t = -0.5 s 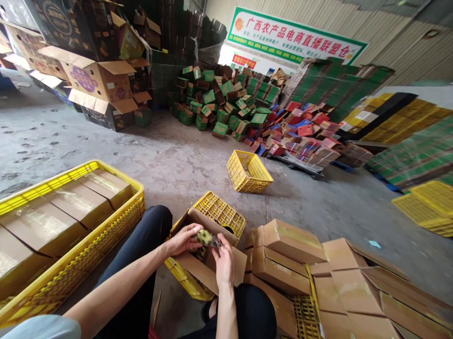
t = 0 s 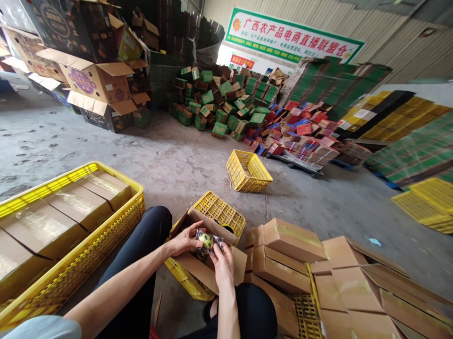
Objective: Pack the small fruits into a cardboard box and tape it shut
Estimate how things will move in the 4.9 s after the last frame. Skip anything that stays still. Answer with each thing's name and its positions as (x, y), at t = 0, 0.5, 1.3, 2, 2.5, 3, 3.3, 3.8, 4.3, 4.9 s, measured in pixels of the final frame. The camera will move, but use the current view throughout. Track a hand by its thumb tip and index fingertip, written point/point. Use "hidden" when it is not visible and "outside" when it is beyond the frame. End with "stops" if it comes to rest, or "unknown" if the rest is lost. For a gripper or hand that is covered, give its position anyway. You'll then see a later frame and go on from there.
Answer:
left hand: (202, 245)/(205, 223) (204, 242)/(206, 235) (205, 245)/(208, 235) (204, 247)/(207, 237) (203, 236)/(208, 240) (202, 235)/(206, 237) (201, 230)/(205, 235) (201, 229)/(204, 227) (204, 241)/(208, 233) (200, 229)/(200, 234)
right hand: (216, 243)/(217, 240) (215, 242)/(222, 232) (212, 241)/(211, 237) (222, 240)/(220, 237) (217, 243)/(219, 234) (220, 241)/(218, 240) (217, 240)/(215, 244) (209, 246)/(223, 228) (220, 238)/(216, 243) (217, 240)/(214, 246)

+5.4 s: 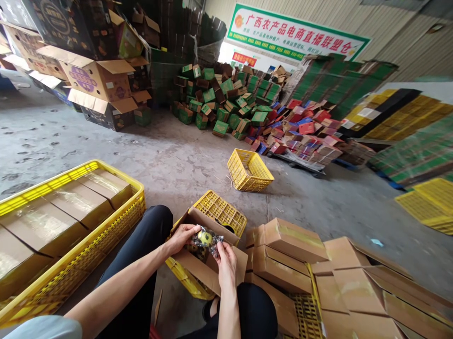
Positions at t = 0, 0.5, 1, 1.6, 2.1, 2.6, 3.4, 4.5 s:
left hand: (200, 226)/(202, 234) (201, 227)/(204, 235) (203, 245)/(206, 229) (200, 230)/(197, 226) (202, 237)/(203, 219) (203, 241)/(207, 233) (202, 230)/(207, 229) (203, 240)/(208, 233)

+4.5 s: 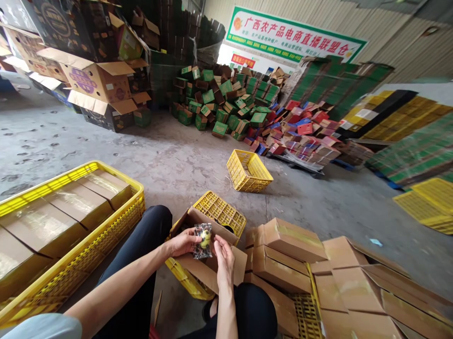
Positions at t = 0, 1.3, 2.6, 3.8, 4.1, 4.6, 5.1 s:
small plastic-wrapped yellow-green fruit: (204, 239) (209, 242) (213, 246) (201, 248) hidden hidden hidden
small plastic-wrapped spotted yellow fruit: hidden hidden hidden hidden (201, 248) (213, 244) (210, 234)
left hand: (202, 239)/(207, 232) (201, 233)/(208, 231) (202, 241)/(206, 229) (199, 232)/(199, 227) (200, 234)/(200, 229) (198, 246)/(207, 231) (202, 233)/(203, 233)
right hand: (217, 241)/(216, 236) (221, 241)/(221, 240) (226, 241)/(221, 245) (196, 255)/(198, 261) (201, 251)/(200, 260) (229, 242)/(224, 250) (222, 239)/(217, 237)

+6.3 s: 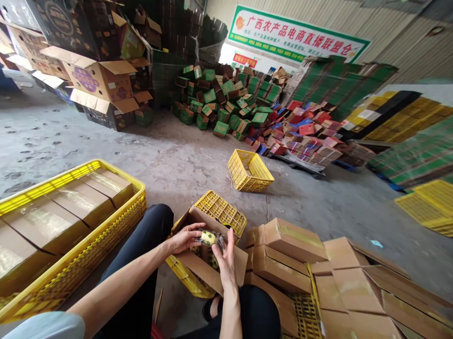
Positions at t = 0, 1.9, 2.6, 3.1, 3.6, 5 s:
small plastic-wrapped spotted yellow fruit: (208, 238) (217, 233) (218, 228) (216, 230) (214, 231) (217, 236)
left hand: (202, 233)/(205, 225) (209, 229)/(214, 221) (208, 232)/(214, 219) (209, 224)/(211, 225) (208, 221)/(209, 228) (210, 229)/(212, 232)

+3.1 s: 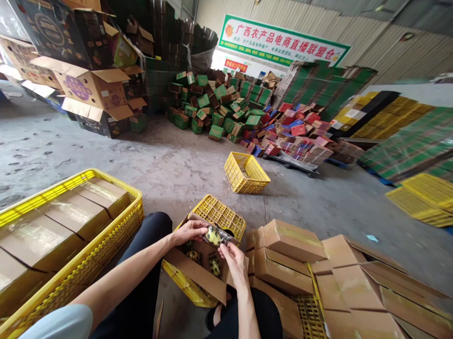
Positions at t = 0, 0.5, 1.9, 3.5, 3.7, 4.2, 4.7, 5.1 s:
small plastic-wrapped spotted yellow fruit: (214, 236) (212, 238) (216, 243) (215, 249) (216, 247) (213, 251) (217, 265) (214, 266)
left hand: (208, 230)/(209, 231) (207, 227)/(207, 234) (209, 235)/(211, 238) (200, 253)/(197, 253) (196, 258)/(196, 259) (196, 259)/(194, 255) (208, 246)/(203, 249) (209, 236)/(211, 237)
right hand: (222, 243)/(220, 247) (221, 244)/(223, 234) (224, 242)/(220, 239) (223, 242)/(221, 251) (225, 241)/(223, 245) (221, 245)/(219, 245) (217, 247)/(218, 247) (217, 245)/(218, 240)

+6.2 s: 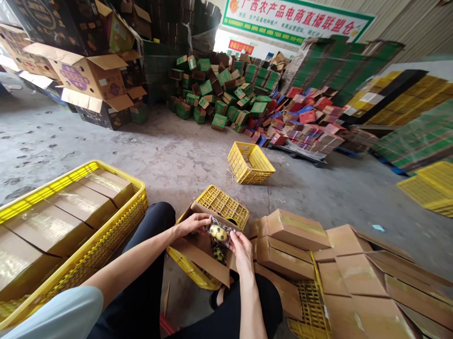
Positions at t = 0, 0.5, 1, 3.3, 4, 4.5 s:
small plastic-wrapped spotted yellow fruit: (218, 232) (219, 230) (218, 231) (223, 243) hidden hidden
small plastic-wrapped green fruit: hidden hidden hidden (208, 227) (218, 236) (215, 231)
left hand: (212, 220)/(216, 219) (212, 228)/(215, 225) (213, 223)/(208, 231) (207, 232)/(209, 229) (210, 218)/(212, 228) (212, 224)/(210, 227)
right hand: (231, 231)/(229, 233) (232, 230)/(230, 225) (228, 230)/(225, 229) (227, 233)/(227, 244) (220, 234)/(216, 229) (224, 232)/(225, 223)

